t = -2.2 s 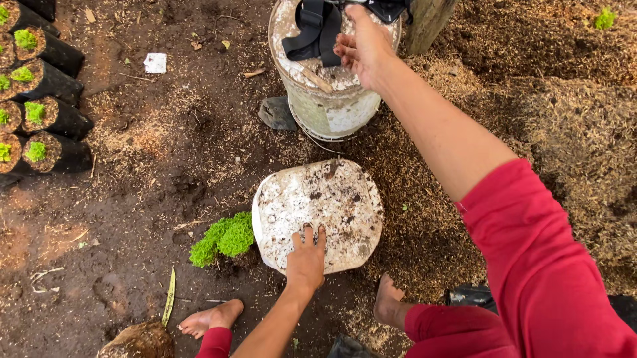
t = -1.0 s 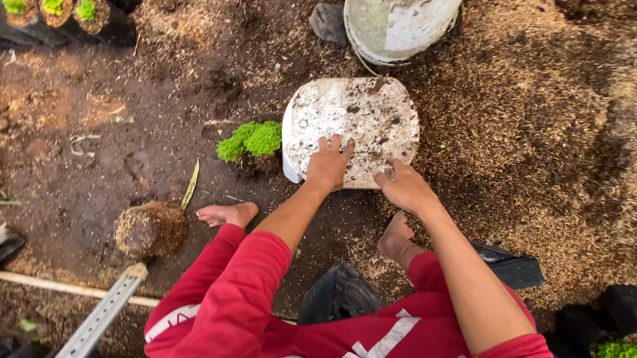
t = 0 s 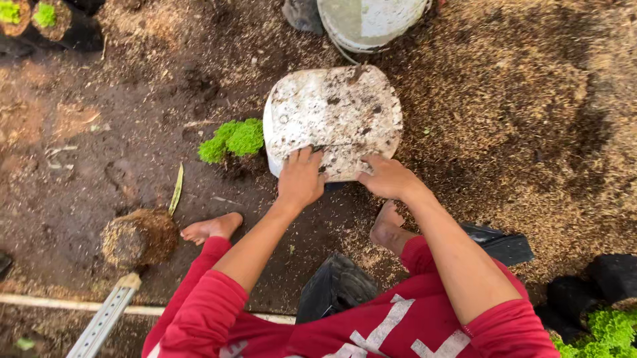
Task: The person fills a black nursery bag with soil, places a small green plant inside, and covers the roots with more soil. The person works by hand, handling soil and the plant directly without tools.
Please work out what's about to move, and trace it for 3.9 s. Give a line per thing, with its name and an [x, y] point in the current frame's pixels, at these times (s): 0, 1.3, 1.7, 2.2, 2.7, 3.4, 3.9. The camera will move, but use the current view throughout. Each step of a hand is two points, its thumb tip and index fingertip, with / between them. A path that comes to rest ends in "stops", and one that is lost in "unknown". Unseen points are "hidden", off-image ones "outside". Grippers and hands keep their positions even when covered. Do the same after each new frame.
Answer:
black nursery bag: hidden [349, 195] [349, 195] [349, 195] [341, 194] [345, 179] [357, 152]
flat folded black plastic bag: [503, 250] [490, 261] [494, 257] [504, 258] stops
left hand: [325, 177]/[319, 152] [345, 192]/[358, 166] [346, 193]/[361, 166] [353, 193]/[360, 165] [355, 193]/[345, 179] [336, 178]/[331, 161] [335, 154]/[345, 132]
right hand: [359, 173]/[366, 154] [510, 255]/[555, 271] [510, 241]/[531, 263] [550, 231]/[570, 232] [393, 156]/[383, 151] [351, 190]/[351, 161] [377, 150]/[376, 142]

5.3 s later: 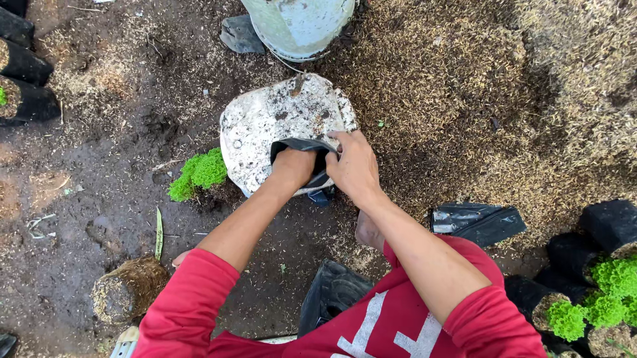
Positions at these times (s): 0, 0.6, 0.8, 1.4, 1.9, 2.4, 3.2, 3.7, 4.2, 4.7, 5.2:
black nursery bag: [304, 162] [307, 161] [316, 167] [308, 149] [307, 156] [307, 163] [298, 164] [304, 160] [305, 156] [309, 152] [311, 147]
left hand: [310, 163]/[310, 159] [310, 163]/[310, 163] [310, 161]/[312, 160] [425, 142]/[465, 102] [447, 119]/[460, 88] [369, 119]/[377, 81] [306, 177]/[304, 158] [318, 167]/[312, 154] [321, 144]/[308, 134] [316, 145]/[304, 133] [303, 156]/[311, 150]
right hand: [332, 158]/[332, 136] [328, 159]/[330, 137] [334, 152]/[331, 140] [322, 157]/[330, 139] [331, 153]/[337, 143] [329, 142]/[331, 138] [325, 158]/[320, 135] [326, 164]/[319, 151] [327, 156]/[324, 153] [328, 140]/[329, 160] [327, 140]/[331, 153]

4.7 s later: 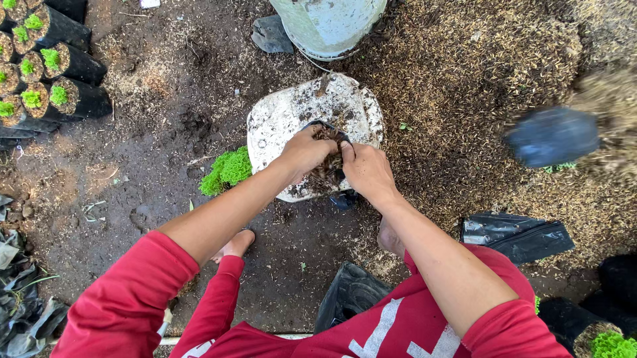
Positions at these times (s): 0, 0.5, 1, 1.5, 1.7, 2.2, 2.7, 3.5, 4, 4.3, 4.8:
left hand: [333, 149]/[324, 135] [321, 158]/[330, 153] [323, 159]/[329, 150] [296, 146]/[283, 154] [302, 168]/[286, 176] [302, 158]/[288, 168] [314, 149]/[291, 152] [451, 153]/[489, 147] [477, 120]/[488, 89] [366, 129]/[377, 97] [333, 149]/[325, 137]
right hand: [346, 143]/[347, 164] [345, 143]/[349, 157] [346, 141]/[349, 153] [350, 150]/[348, 144] [350, 143]/[356, 120] [348, 139]/[359, 115] [340, 151]/[354, 130] [331, 176]/[352, 144] [337, 169]/[362, 153] [335, 155]/[363, 136] [345, 146]/[354, 135]

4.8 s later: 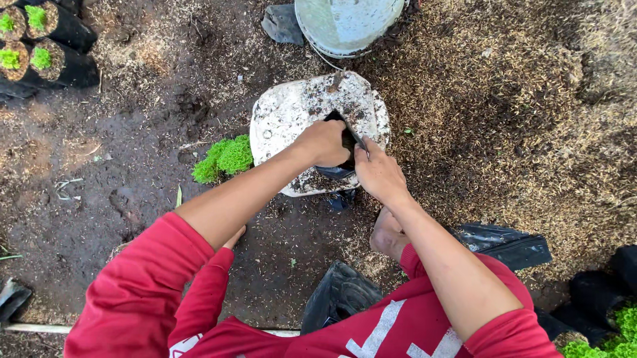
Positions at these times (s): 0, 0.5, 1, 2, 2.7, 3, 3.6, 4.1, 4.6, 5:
black nursery bag: [341, 147] [343, 144] [338, 145] [345, 152] [348, 159] [335, 144] [340, 141] [336, 156] [342, 151] [340, 150]
left hand: [347, 149]/[339, 137] [333, 147]/[333, 151] [335, 156]/[332, 160] [320, 156]/[303, 171] [354, 138]/[330, 143] [445, 149]/[459, 117] [447, 144]/[455, 130] [384, 130]/[395, 111] [333, 152]/[341, 143] [331, 155]/[335, 153]
right hand: [361, 147]/[367, 137] [362, 148]/[369, 135] [359, 150]/[367, 137] [369, 139]/[371, 120] [351, 154]/[368, 135] [345, 166]/[378, 125] [358, 169]/[384, 130] [349, 158]/[371, 136] [362, 150]/[367, 141] [358, 149]/[370, 140]

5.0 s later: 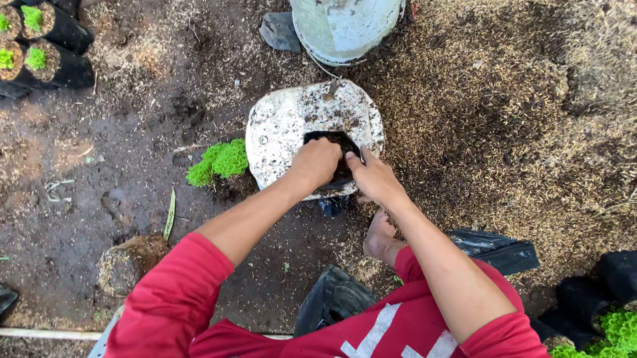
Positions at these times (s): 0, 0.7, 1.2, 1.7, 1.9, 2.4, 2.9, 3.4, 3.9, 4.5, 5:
left hand: [326, 161]/[330, 159] [316, 169]/[304, 173] [321, 167]/[302, 161] [327, 150]/[317, 131] [326, 152]/[317, 121] [328, 161]/[328, 162] [326, 164]/[325, 162] [329, 155]/[330, 152] [330, 155]/[332, 144] [312, 156]/[308, 150] [325, 163]/[325, 165]
right hand: [353, 156]/[364, 148] [353, 155]/[361, 138] [338, 164]/[346, 147] [347, 151]/[349, 145] [350, 147]/[352, 155] [352, 147]/[352, 157] [353, 148]/[353, 145] [350, 150]/[353, 160] [344, 153]/[356, 146] [338, 171]/[362, 139] [347, 167]/[361, 129]

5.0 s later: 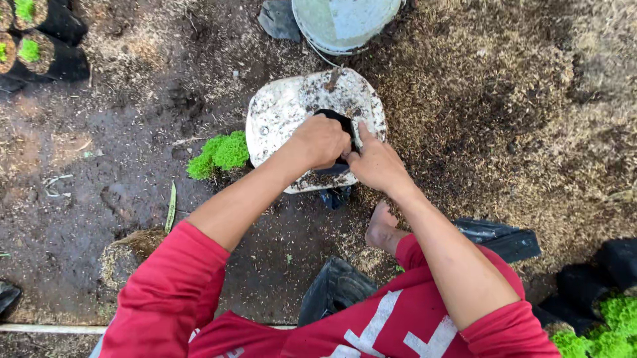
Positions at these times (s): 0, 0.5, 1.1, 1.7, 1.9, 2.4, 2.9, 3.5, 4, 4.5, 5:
black nursery bag: [334, 142] [336, 144] [332, 143] [335, 140] [335, 137] [338, 139] [338, 136] [338, 136] [336, 121] [350, 138] [334, 123]
left hand: [329, 154]/[329, 155] [330, 152]/[331, 151] [321, 128]/[302, 109] [333, 155]/[335, 156] [333, 152]/[332, 155] [336, 144]/[334, 144] [343, 141]/[340, 142] [334, 146]/[335, 143] [464, 139]/[518, 103] [501, 131]/[535, 114] [542, 101]/[506, 70]
right hand: [352, 157]/[365, 119] [358, 159]/[370, 114] [342, 162]/[371, 130] [355, 153]/[371, 117] [359, 155]/[375, 116] [360, 149]/[377, 118] [360, 147]/[374, 122] [350, 149]/[369, 125] [352, 155]/[355, 142] [364, 155]/[375, 129] [352, 157]/[361, 138]

